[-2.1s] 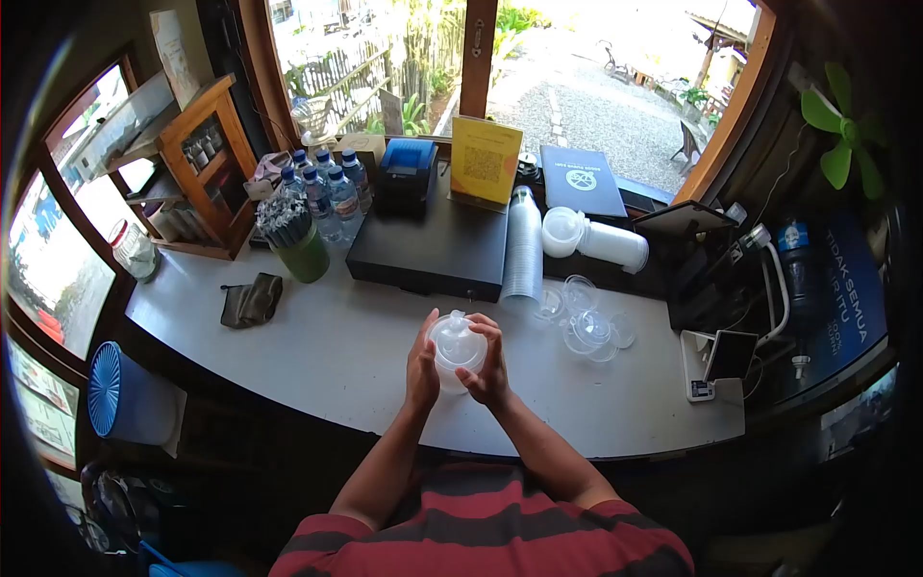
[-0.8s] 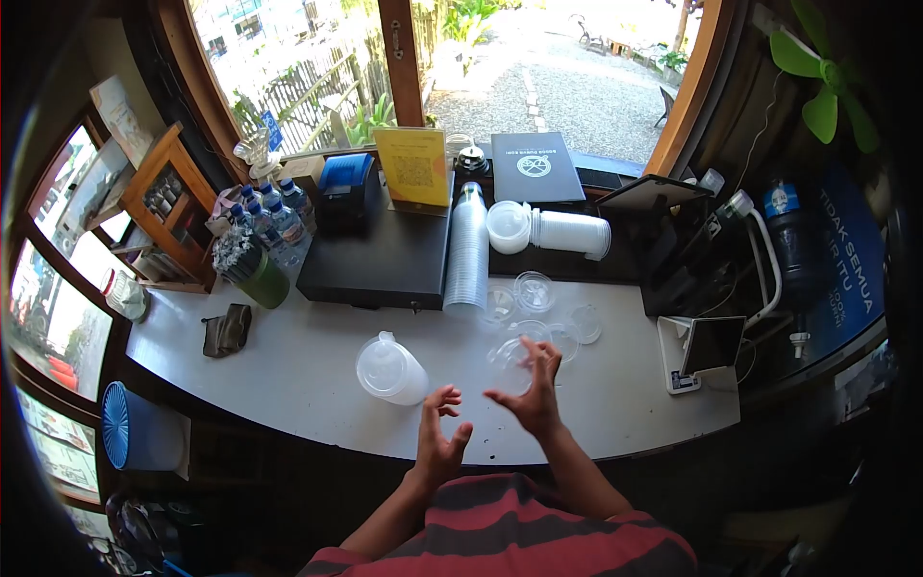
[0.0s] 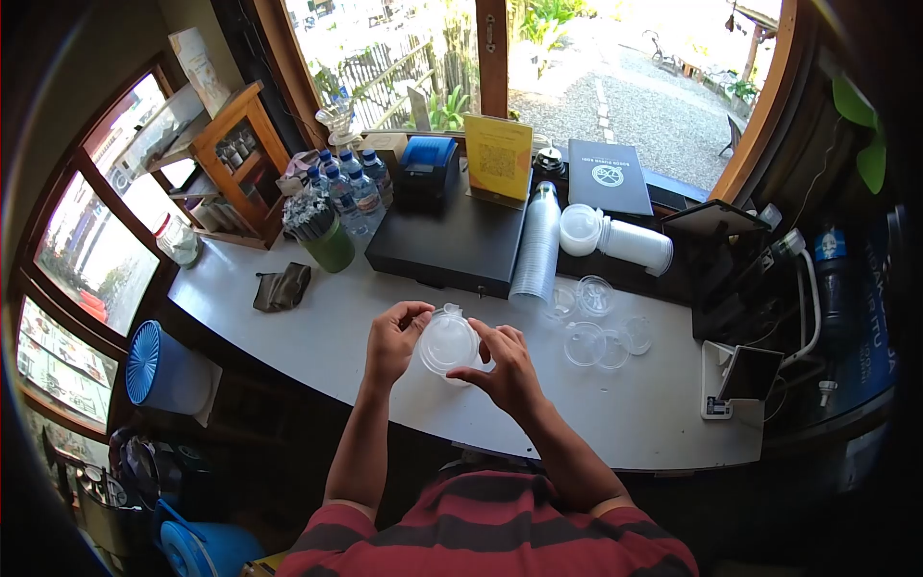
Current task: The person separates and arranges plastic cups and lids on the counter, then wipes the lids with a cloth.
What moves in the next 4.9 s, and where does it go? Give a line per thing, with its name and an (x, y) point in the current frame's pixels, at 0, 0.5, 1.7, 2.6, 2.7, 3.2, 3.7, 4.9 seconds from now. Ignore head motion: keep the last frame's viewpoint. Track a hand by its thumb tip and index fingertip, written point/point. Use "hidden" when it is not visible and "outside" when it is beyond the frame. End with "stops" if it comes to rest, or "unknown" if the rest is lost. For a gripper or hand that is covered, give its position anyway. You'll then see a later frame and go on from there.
clear plastic cup lid: (583, 343) (583, 343) (514, 349) (447, 337) (447, 338) (449, 339) hidden hidden
clear plastic cup lid: (557, 301) (557, 301) (557, 301) (557, 301) (557, 301) (557, 301) (564, 300) (445, 338)
left hand: (429, 312)/(430, 309) (427, 311)/(438, 301) (422, 348)/(428, 328) (433, 311)/(437, 307) (435, 313)/(438, 308) (416, 306)/(430, 306) (385, 344)/(389, 339) (420, 315)/(420, 306)
right hand: (450, 378)/(470, 324) (442, 367)/(472, 326) (547, 332)/(509, 319) (454, 336)/(462, 320) (455, 335)/(464, 319) (464, 334)/(471, 321) (558, 323)/(558, 313) (440, 378)/(457, 312)

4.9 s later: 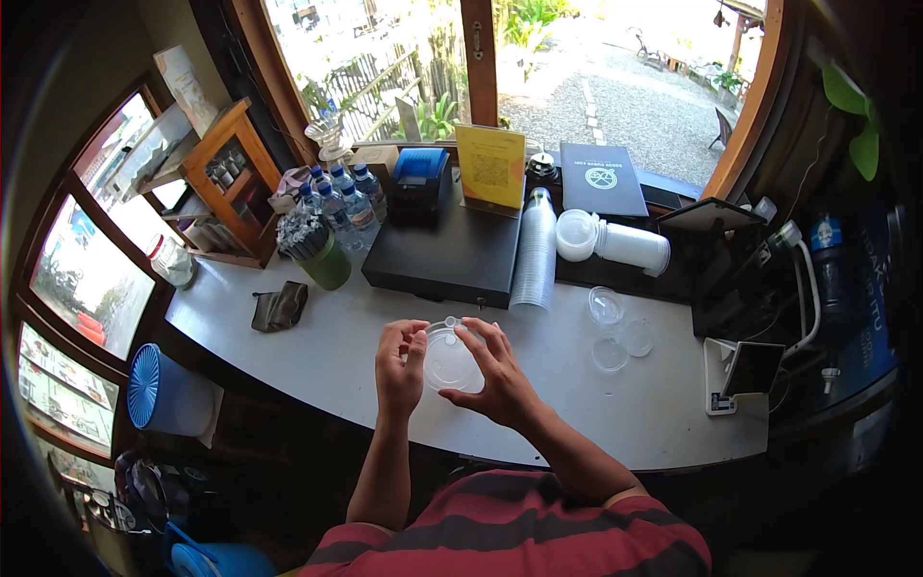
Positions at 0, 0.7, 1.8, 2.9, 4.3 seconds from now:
clear plastic cup lid: (609, 352) (609, 352) (566, 354) (448, 358) hidden
left hand: (422, 334)/(422, 324) (425, 342)/(433, 329) (540, 382)/(519, 350) (440, 362)/(433, 340) (531, 409)/(502, 394)
right hand: (446, 395)/(459, 329) (438, 392)/(462, 327) (582, 372)/(575, 368) (448, 390)/(463, 342) (621, 356)/(654, 327)

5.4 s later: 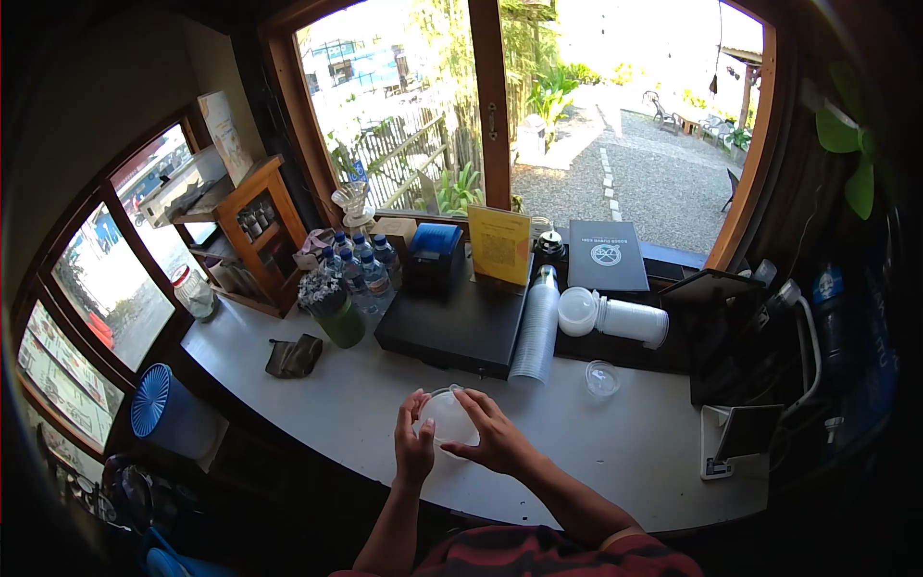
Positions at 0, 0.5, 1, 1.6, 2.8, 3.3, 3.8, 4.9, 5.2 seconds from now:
clear plastic cup lid: (447, 415) (445, 420) (450, 426) (454, 427) (501, 439) (503, 441) hidden hidden hidden
clear plastic cup lid: (601, 379) (601, 379) (601, 379) (601, 379) (601, 379) (601, 379) (601, 379) (603, 427) (596, 409)
clear plastic cup lid: (601, 378) (601, 378) (601, 378) (601, 378) (601, 378) (601, 378) (601, 378) (602, 426) (596, 409)
left hand: (427, 419)/(423, 396) (418, 426)/(434, 395) (428, 428)/(435, 411) (430, 421)/(439, 400) (462, 440)/(485, 421) (463, 444)/(482, 423) (473, 488)/(443, 458) (485, 479)/(466, 465) (472, 474)/(454, 459)
right hand: (444, 449)/(458, 392) (437, 450)/(456, 398) (461, 433)/(457, 404) (446, 452)/(463, 405) (505, 456)/(506, 415) (508, 458)/(511, 413) (597, 410)/(617, 384) (622, 412)/(616, 406) (616, 418)/(617, 398)

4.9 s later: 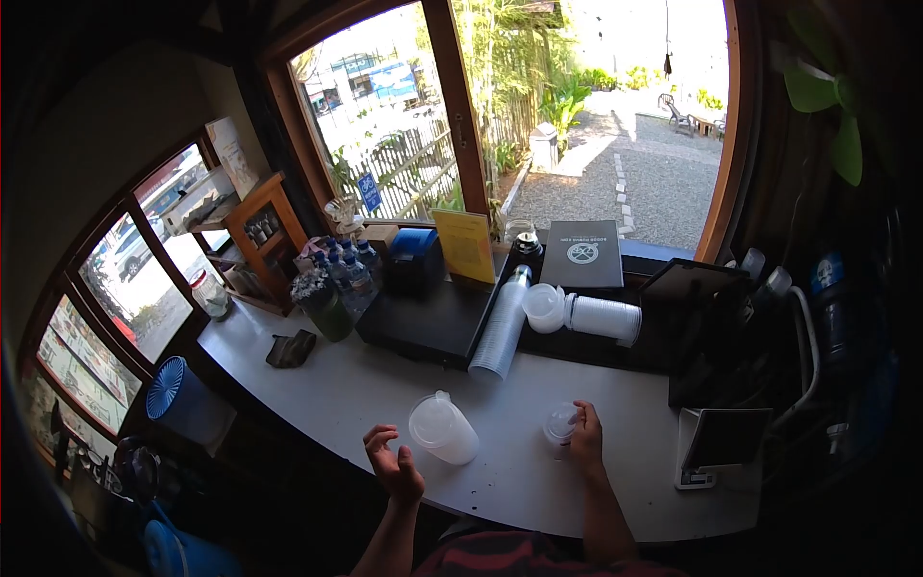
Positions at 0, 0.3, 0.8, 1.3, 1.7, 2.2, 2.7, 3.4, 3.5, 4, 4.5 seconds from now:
clear plastic cup lid: (562, 424) (541, 401) (430, 415) (460, 393) (428, 417) (431, 419) (436, 417) (421, 417) (421, 417) hidden hidden
clear plastic cup lid: (562, 423) (541, 401) (429, 414) (384, 367) (397, 381) (408, 382) (415, 379) (370, 376) (386, 391) (424, 419) (430, 419)
left hand: (404, 448)/(391, 433) (391, 440)/(379, 426) (393, 411)/(409, 389) (360, 375)/(364, 365) (397, 405)/(399, 383) (413, 415)/(414, 389) (418, 417)/(426, 394) (358, 402)/(371, 391) (369, 411)/(379, 407) (399, 425)/(391, 396) (412, 417)/(416, 396)
right hand: (581, 409)/(576, 403) (556, 410)/(562, 391) (440, 435)/(457, 392) (423, 428)/(476, 374) (411, 447)/(445, 397) (420, 448)/(444, 395) (426, 448)/(446, 396) (426, 458)/(460, 388) (426, 454)/(466, 379) (413, 459)/(427, 407) (409, 451)/(432, 409)

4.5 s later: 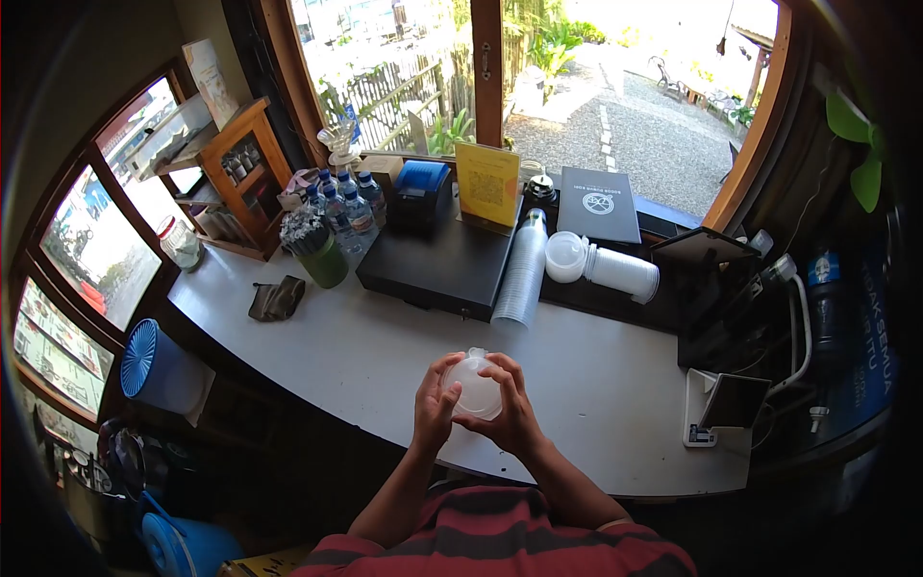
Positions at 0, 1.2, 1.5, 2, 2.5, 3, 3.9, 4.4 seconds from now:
stack of clear plastic lids: (475, 391) (481, 377) (492, 379) (523, 389) (532, 404) (552, 407) (692, 399) (778, 296)
left hand: (459, 385)/(458, 358) (458, 400)/(467, 359) (483, 429)/(478, 364) (493, 418)/(480, 367) (481, 398)/(492, 389) (516, 414)/(505, 383) (655, 376)/(660, 366) (747, 277)/(750, 285)
right hand: (455, 422)/(482, 374) (476, 386)/(490, 350) (483, 378)/(498, 355) (555, 398)/(555, 389) (584, 425)/(592, 410) (610, 428)/(613, 419) (716, 444)/(748, 415) (797, 324)/(820, 307)

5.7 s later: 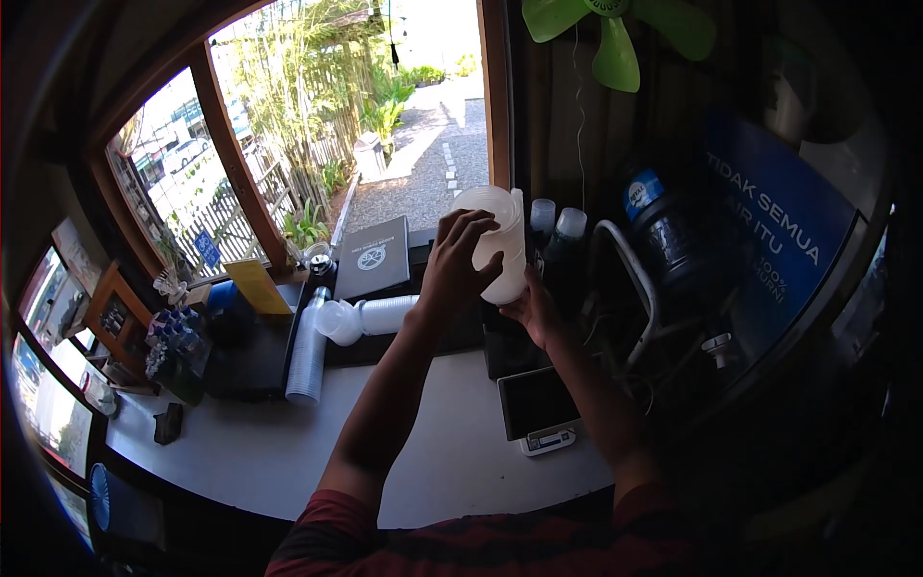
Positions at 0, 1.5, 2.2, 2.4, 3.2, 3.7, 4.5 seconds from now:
stack of clear plastic lids: (493, 245) (517, 290) (511, 311) (509, 306) (510, 314) stops
left hand: (500, 259)/(496, 225) (522, 304)/(521, 275) (513, 314)/(510, 294) (514, 314)/(510, 293) (482, 313)/(479, 300) (383, 435)/(384, 431) (344, 396)/(347, 393)
right hand: (533, 264)/(512, 270) (546, 278)/(527, 296) (529, 311)/(526, 321) (530, 311)/(526, 319) (561, 285)/(561, 294) (435, 482)/(435, 484) (393, 398)/(398, 399)

